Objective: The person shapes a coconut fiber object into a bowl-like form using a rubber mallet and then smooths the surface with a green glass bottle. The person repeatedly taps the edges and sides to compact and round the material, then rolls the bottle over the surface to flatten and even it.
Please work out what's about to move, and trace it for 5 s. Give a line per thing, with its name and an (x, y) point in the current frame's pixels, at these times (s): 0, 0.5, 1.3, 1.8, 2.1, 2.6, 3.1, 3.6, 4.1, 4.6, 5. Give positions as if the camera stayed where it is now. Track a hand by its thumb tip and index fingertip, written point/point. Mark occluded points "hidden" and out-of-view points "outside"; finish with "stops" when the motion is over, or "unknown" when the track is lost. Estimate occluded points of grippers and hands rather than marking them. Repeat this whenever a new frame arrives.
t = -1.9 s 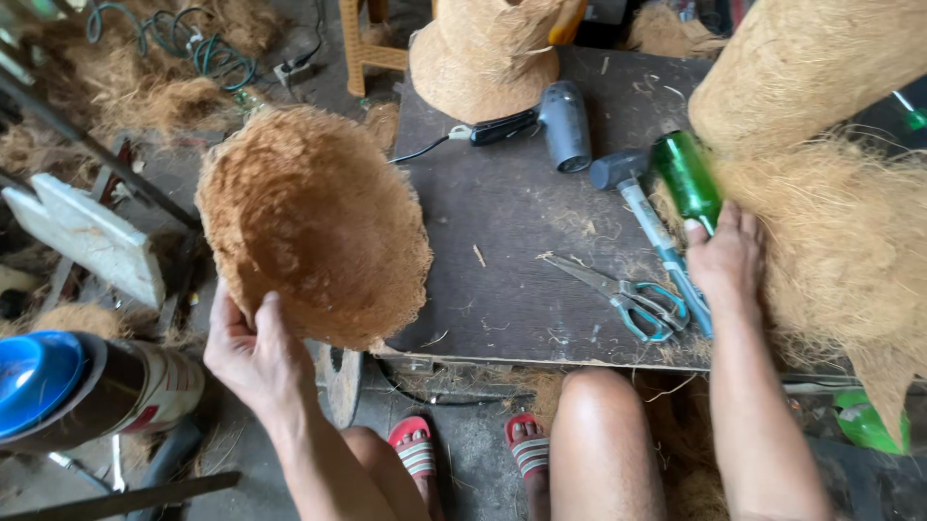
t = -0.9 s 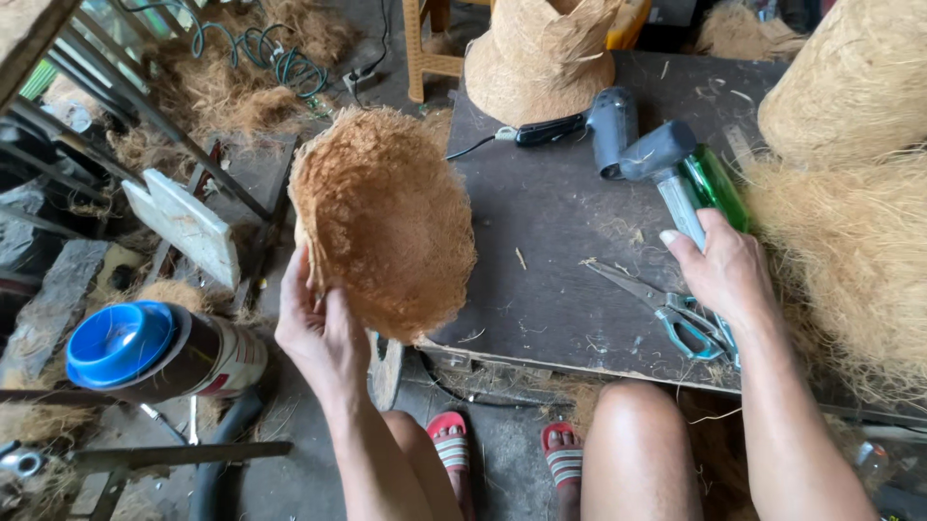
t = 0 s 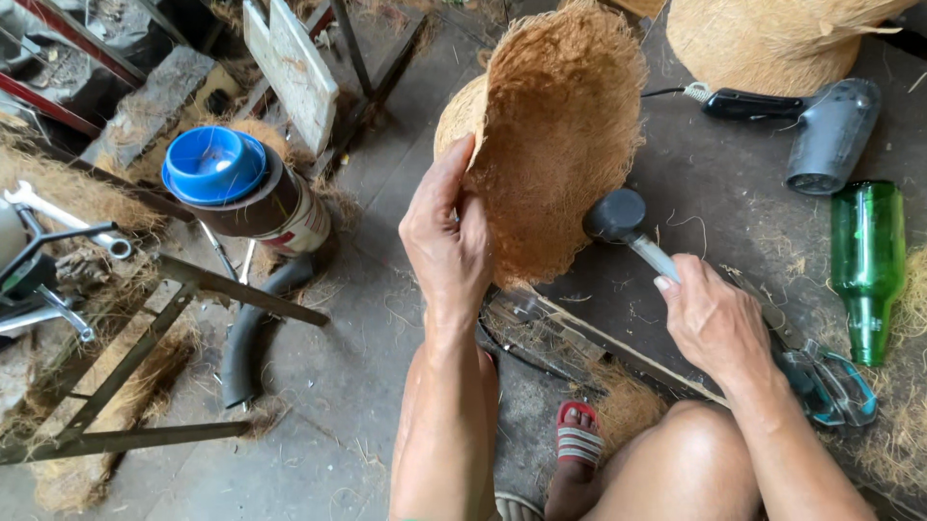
coconut fiber bowl: (547, 145) (538, 146) (545, 149) (528, 164) (529, 163) (532, 167) (535, 150) (539, 151) (538, 158) (547, 158) (553, 148)
rubber mallet: (649, 252) (663, 257) (683, 253) (690, 261) (654, 260) (652, 266) (654, 266) (672, 245) (665, 254) (652, 269) (647, 269)
left hand: (460, 202)/(470, 145) (465, 201)/(473, 144) (468, 204)/(477, 140) (461, 220)/(463, 140) (469, 219)/(479, 140) (507, 217)/(478, 143) (530, 237)/(482, 153) (487, 236)/(473, 140) (491, 244)/(479, 145) (491, 235)/(482, 138) (511, 253)/(492, 153)
right hand: (666, 283)/(678, 277) (673, 287)/(690, 278) (688, 282)/(705, 273) (703, 287)/(708, 270) (670, 283)/(677, 270) (664, 292)/(683, 290) (664, 294)/(676, 286) (691, 281)/(699, 266) (680, 285)/(689, 276) (668, 302)/(692, 303) (663, 302)/(685, 302)

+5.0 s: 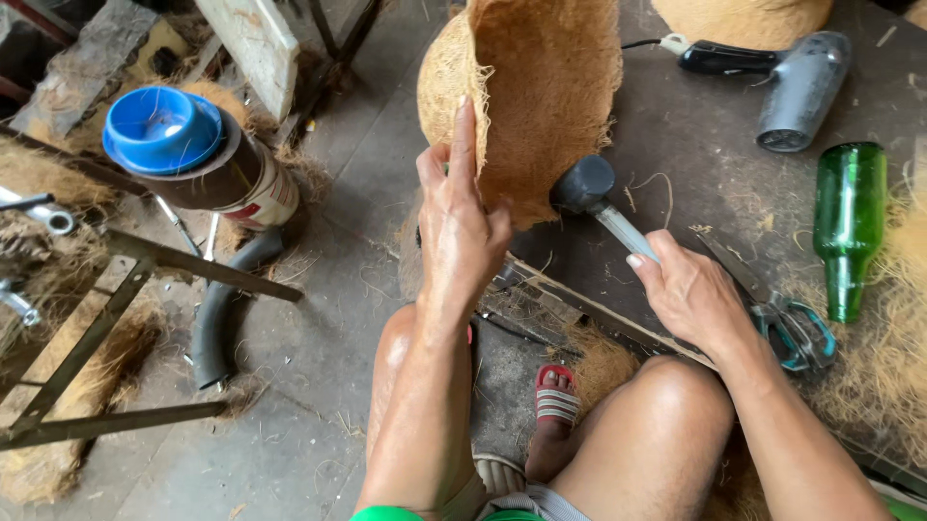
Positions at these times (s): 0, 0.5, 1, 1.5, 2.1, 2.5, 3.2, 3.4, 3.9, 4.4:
coconut fiber bowl: (524, 98) (522, 98) (519, 107) (521, 100) (525, 89) (522, 89) (515, 98) (509, 97) (521, 88) (520, 79)
rubber mallet: (621, 229) (773, 218) (626, 228) (706, 227) (728, 227) (695, 235) (689, 241) (680, 248) (754, 242) (721, 223)
left hand: (484, 214)/(461, 105) (467, 193)/(446, 113) (471, 199)/(459, 115) (484, 192)/(463, 107) (477, 189)/(465, 102) (476, 191)/(462, 100) (472, 190)/(457, 96) (478, 193)/(463, 105) (479, 190)/(465, 104) (475, 186)/(459, 99)
right hand: (637, 261)/(658, 260) (763, 253)/(773, 245) (652, 263)/(658, 249) (729, 248)/(691, 259) (733, 263)/(725, 248) (699, 269)/(720, 239) (639, 178)/(680, 154) (709, 167)/(735, 219) (727, 214)/(779, 141) (691, 212)/(744, 142)

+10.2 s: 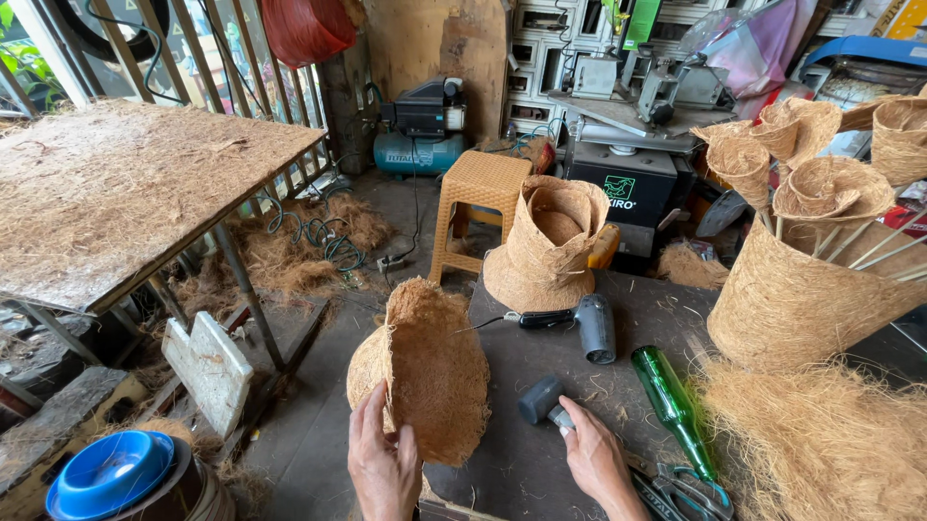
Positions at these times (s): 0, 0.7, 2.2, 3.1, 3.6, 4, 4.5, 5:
rubber mallet: (568, 430) (568, 430) (568, 430) (555, 407) (522, 425) (521, 424) (540, 400) (521, 425)
left hand: (399, 426)/(382, 382) (400, 425)/(383, 382) (402, 427)/(385, 381) (395, 430)/(382, 384) (403, 432)/(388, 381) (395, 444)/(382, 381) (400, 450)/(375, 381) (410, 447)/(385, 385)
right hand: (569, 431)/(564, 396) (569, 432)/(564, 396) (569, 431)/(563, 396) (563, 421)/(559, 406) (534, 435)/(524, 419) (532, 434)/(528, 427) (550, 419)/(551, 407) (538, 442)/(535, 432)

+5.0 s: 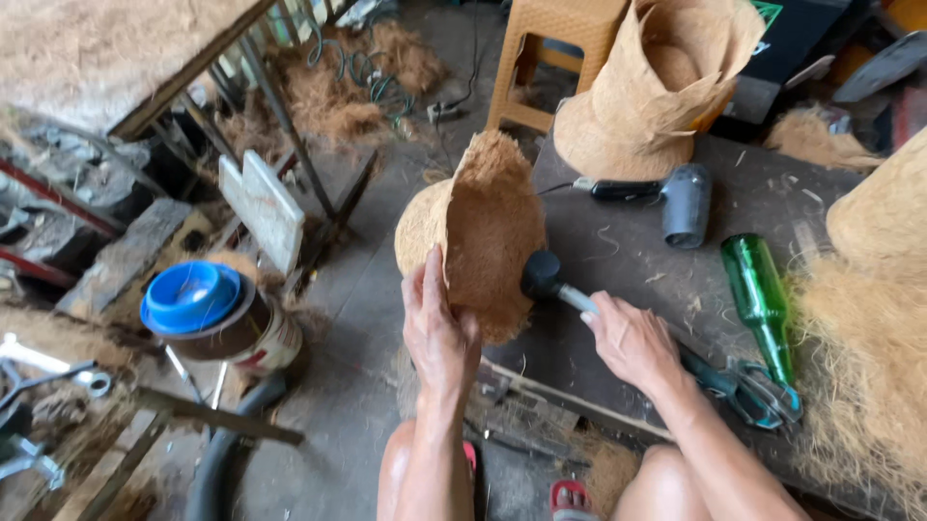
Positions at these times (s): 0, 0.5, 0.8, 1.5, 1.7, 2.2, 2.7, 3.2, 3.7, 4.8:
rubber mallet: (578, 301) (582, 298) (591, 300) (587, 297) (579, 311) (602, 286) (594, 288) (588, 298) (582, 295) (584, 289)
right hand: (594, 321)/(592, 309) (592, 319)/(595, 308) (612, 328)/(610, 316) (606, 327)/(608, 319) (604, 341)/(606, 334) (623, 316)/(623, 316) (609, 319)/(616, 316) (609, 322)/(614, 328) (599, 324)/(608, 326) (604, 313)/(610, 314)

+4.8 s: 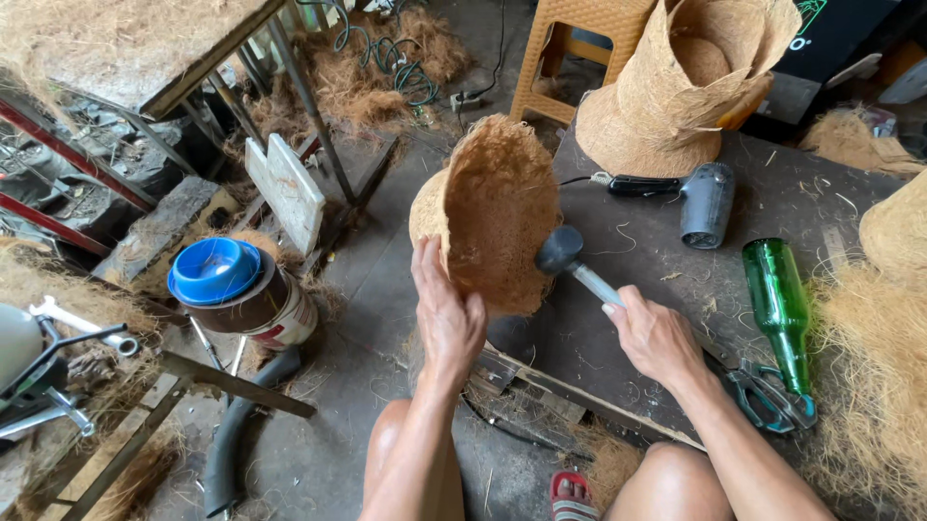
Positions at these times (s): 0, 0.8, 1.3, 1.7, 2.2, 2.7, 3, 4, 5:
coconut fiber bowl: (490, 216) (480, 232) (483, 234) (487, 230) (484, 226) (481, 224) (477, 227) (476, 221) (474, 218)
left hand: (465, 299)/(434, 230) (452, 313)/(422, 235) (453, 314)/(436, 229) (457, 294)/(416, 239) (451, 309)/(429, 230) (442, 293)/(412, 237) (479, 291)/(397, 251) (453, 317)/(427, 249) (456, 318)/(423, 250)

